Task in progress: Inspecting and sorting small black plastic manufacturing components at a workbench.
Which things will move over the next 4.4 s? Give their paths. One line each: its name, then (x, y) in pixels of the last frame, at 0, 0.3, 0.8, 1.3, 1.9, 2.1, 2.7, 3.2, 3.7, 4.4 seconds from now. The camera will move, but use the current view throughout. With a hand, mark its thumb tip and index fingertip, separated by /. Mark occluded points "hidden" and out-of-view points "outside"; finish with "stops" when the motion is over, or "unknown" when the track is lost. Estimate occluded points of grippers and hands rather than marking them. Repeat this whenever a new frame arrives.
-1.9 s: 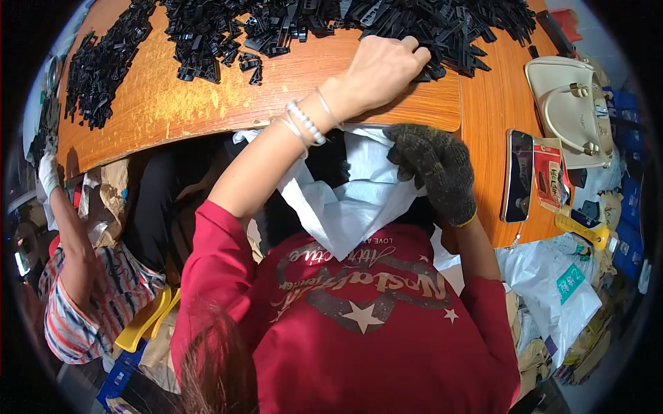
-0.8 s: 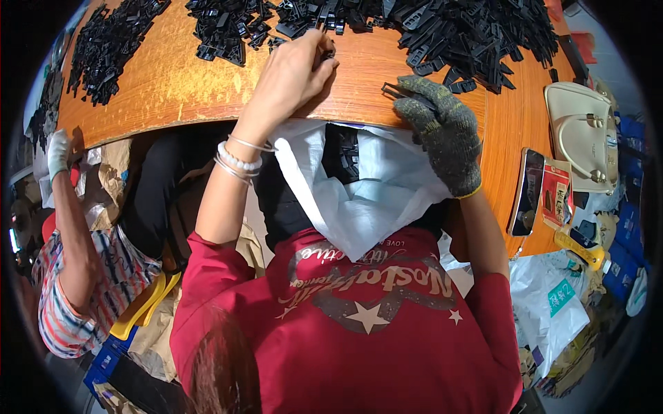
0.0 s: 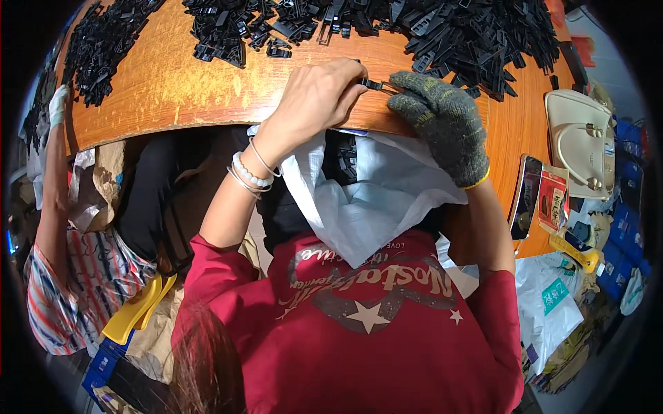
long black plastic clip: (399, 91) (392, 88) (401, 92) (411, 98) (421, 124) (394, 157) hidden hidden hidden hidden
small black plastic clasp: (371, 84) (373, 87) (374, 92) (374, 98) (378, 143) (379, 158) hidden hidden hidden hidden
small black plastic clasp: hidden hidden (348, 62) (348, 62) (348, 62) (348, 62) (348, 62) (383, 91) (392, 98) hidden
left hand: (363, 88)/(361, 74) (363, 89)/(362, 77) (368, 93)/(365, 86) (366, 96)/(363, 93) (397, 113)/(375, 125) (414, 90)/(389, 75) (397, 95)/(387, 96) (376, 95)/(372, 84) (384, 98)/(380, 90) (379, 111)/(381, 92)
right hand: (407, 115)/(396, 96) (404, 102)/(399, 82) (386, 94)/(393, 82) (417, 120)/(407, 100) (421, 142)/(412, 110) (400, 172)/(394, 142) (432, 125)/(411, 111) (416, 127)/(406, 111) (415, 116)/(412, 95) (380, 125)/(401, 102)

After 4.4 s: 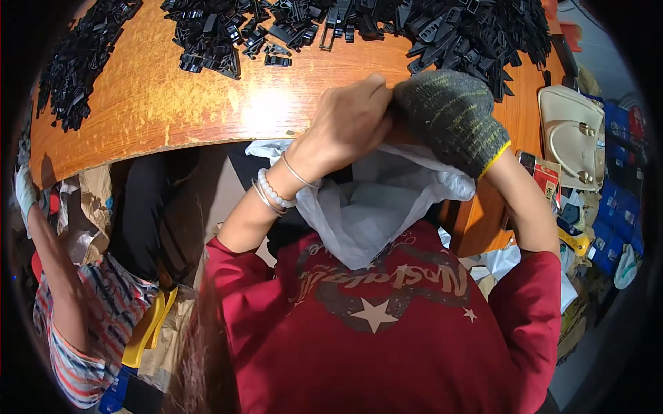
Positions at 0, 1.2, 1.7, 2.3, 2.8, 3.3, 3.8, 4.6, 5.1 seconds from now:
long black plastic clip: hidden (439, 83) (402, 135) (404, 112) (374, 110) (372, 106) (415, 149) hidden hidden
long black plastic clip: hidden hidden hidden hidden hidden hidden hidden (404, 79) (420, 100)
small black plastic clasp: hidden hidden hidden (328, 64) (328, 64) (328, 64) (328, 64) (328, 64) (341, 72)
left hand: (381, 118)/(385, 100) (416, 84)/(413, 76) (381, 122)/(377, 125) (355, 108)/(351, 96) (360, 116)/(360, 102) (361, 119)/(355, 104) (399, 139)/(392, 137) (400, 91)/(374, 84) (339, 77)/(327, 66)
right hand: (385, 133)/(405, 109) (417, 172)/(407, 150) (407, 134)/(409, 108) (396, 133)/(392, 110) (384, 127)/(385, 112) (372, 128)/(386, 110) (408, 158)/(405, 127) (434, 146)/(419, 134) (426, 128)/(419, 110)

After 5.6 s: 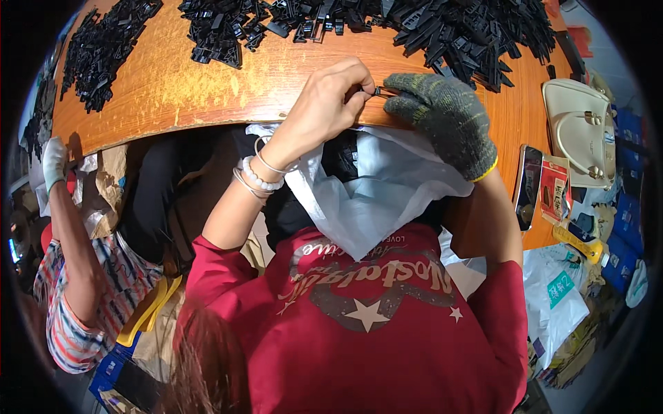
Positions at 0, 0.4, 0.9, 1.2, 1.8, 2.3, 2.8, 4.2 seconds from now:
long black plastic clip: (394, 93) (391, 95) (397, 96) (402, 98) (410, 100) (398, 110) hidden hidden
small black plastic clasp: (375, 92) (375, 93) (371, 95) (368, 96) (363, 97) (362, 108) hidden hidden
left hand: (364, 95)/(364, 89) (361, 99)/(364, 92) (365, 102)/(369, 95) (365, 107)/(363, 93) (353, 91)/(351, 78) (349, 83)/(374, 97) (341, 51)/(316, 43) (364, 91)/(362, 80)
right hand: (409, 113)/(396, 98) (408, 98)/(401, 83) (400, 109)/(395, 95) (379, 114)/(386, 97) (413, 128)/(407, 91) (404, 126)/(395, 98) (388, 155)/(382, 131) (409, 110)/(407, 90)

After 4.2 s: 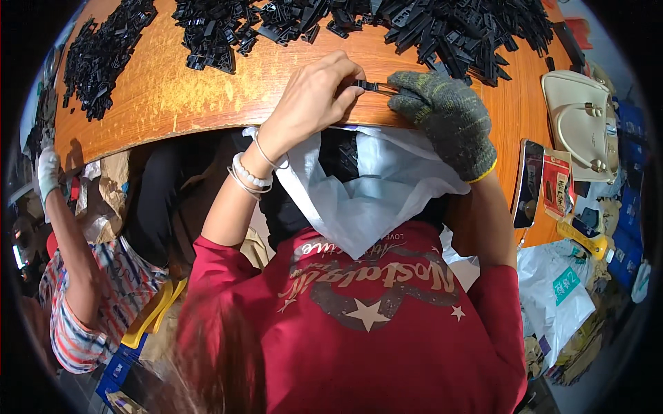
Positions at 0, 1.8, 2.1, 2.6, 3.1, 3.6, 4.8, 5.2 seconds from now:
long black plastic clip: (394, 89) (399, 114) (370, 145) hidden hidden hidden hidden hidden
small black plastic clasp: (366, 85) (369, 115) (362, 167) hidden hidden hidden hidden hidden
long black plastic clip: hidden hidden hidden (305, 9) (384, 77) (405, 81) hidden (406, 97)
small black plastic clasp: hidden hidden hidden hidden hidden (380, 72) (380, 78) (373, 92)
left hand: (358, 91)/(356, 80) (380, 105)/(367, 99) (336, 35)/(323, 26) (311, 15)/(299, 6) (337, 36)/(333, 22) (368, 71)/(364, 61) (379, 85)/(377, 73) (373, 96)/(366, 87)
right hand: (404, 107)/(401, 88) (397, 127)/(396, 102) (395, 152)/(391, 132) (384, 138)/(377, 120) (397, 100)/(392, 84) (419, 105)/(405, 89) (396, 78)/(397, 67) (404, 115)/(397, 93)

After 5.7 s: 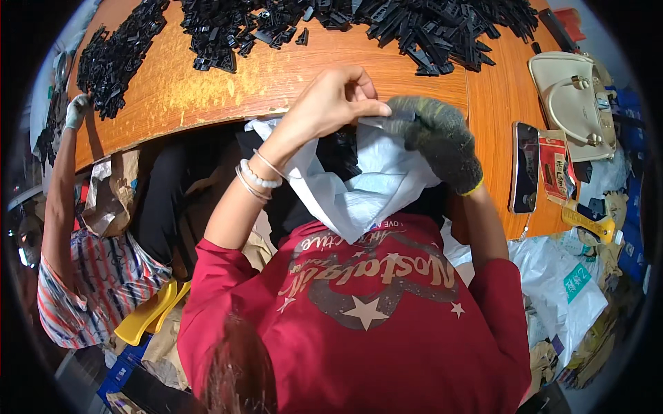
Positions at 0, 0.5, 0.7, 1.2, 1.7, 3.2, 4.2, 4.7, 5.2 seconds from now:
long black plastic clip: hidden (414, 62) (402, 89) (386, 82) (383, 87) (382, 118) hidden hidden hidden
small black plastic clasp: (302, 37) (302, 37) (302, 37) (334, 54) (366, 86) (365, 119) hidden hidden hidden
small black plastic clasp: hidden hidden hidden hidden hidden hidden hidden (326, 72) (363, 86)
left hand: (388, 105)/(367, 100) (408, 72)/(411, 58) (400, 88)/(389, 82) (331, 59)/(325, 55) (358, 90)/(358, 81) (394, 95)/(370, 94) (347, 86)/(336, 77) (323, 77)/(318, 71) (355, 88)/(350, 81)
right hand: (394, 136)/(388, 116) (411, 126)/(413, 98) (392, 111)/(398, 76) (396, 105)/(384, 90) (388, 96)/(391, 84) (397, 133)/(389, 114) (390, 115)/(373, 98) (391, 114)/(374, 96) (390, 103)/(385, 84)

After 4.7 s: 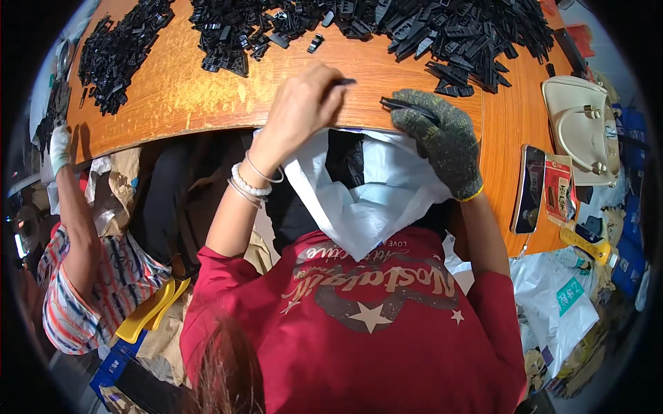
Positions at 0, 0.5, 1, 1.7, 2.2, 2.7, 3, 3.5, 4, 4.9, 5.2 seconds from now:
long black plastic clip: (408, 108) (397, 102) (404, 112) (413, 129) hidden hidden hidden hidden hidden hidden hidden
small black plastic clasp: (345, 82) (382, 100) (373, 101) (386, 125) hidden hidden hidden hidden hidden hidden hidden
long black plastic clip: hidden hidden hidden (441, 73) (450, 71) (405, 108) (420, 108) (398, 107) (404, 114) (415, 129) (411, 131)
small black plastic clasp: (315, 43) (315, 43) (315, 43) (315, 43) (315, 43) (320, 43) (384, 103) (383, 105) (384, 111) (385, 124) (392, 128)
left hand: (342, 88)/(336, 80) (374, 102)/(369, 94) (373, 109)/(370, 98) (400, 119)/(382, 112) (429, 76)/(417, 71) (334, 49)/(315, 48) (379, 107)/(377, 96) (376, 112)/(381, 99) (378, 118)/(384, 99) (376, 119)/(376, 119) (394, 123)/(372, 118)
right hand: (408, 131)/(393, 113) (408, 119)/(403, 99) (380, 119)/(396, 101) (411, 141)/(409, 116) (440, 135)/(445, 112) (406, 127)/(411, 101) (413, 123)/(414, 99) (407, 119)/(407, 100) (408, 135)/(397, 108) (415, 148)/(399, 126) (408, 143)/(401, 121)

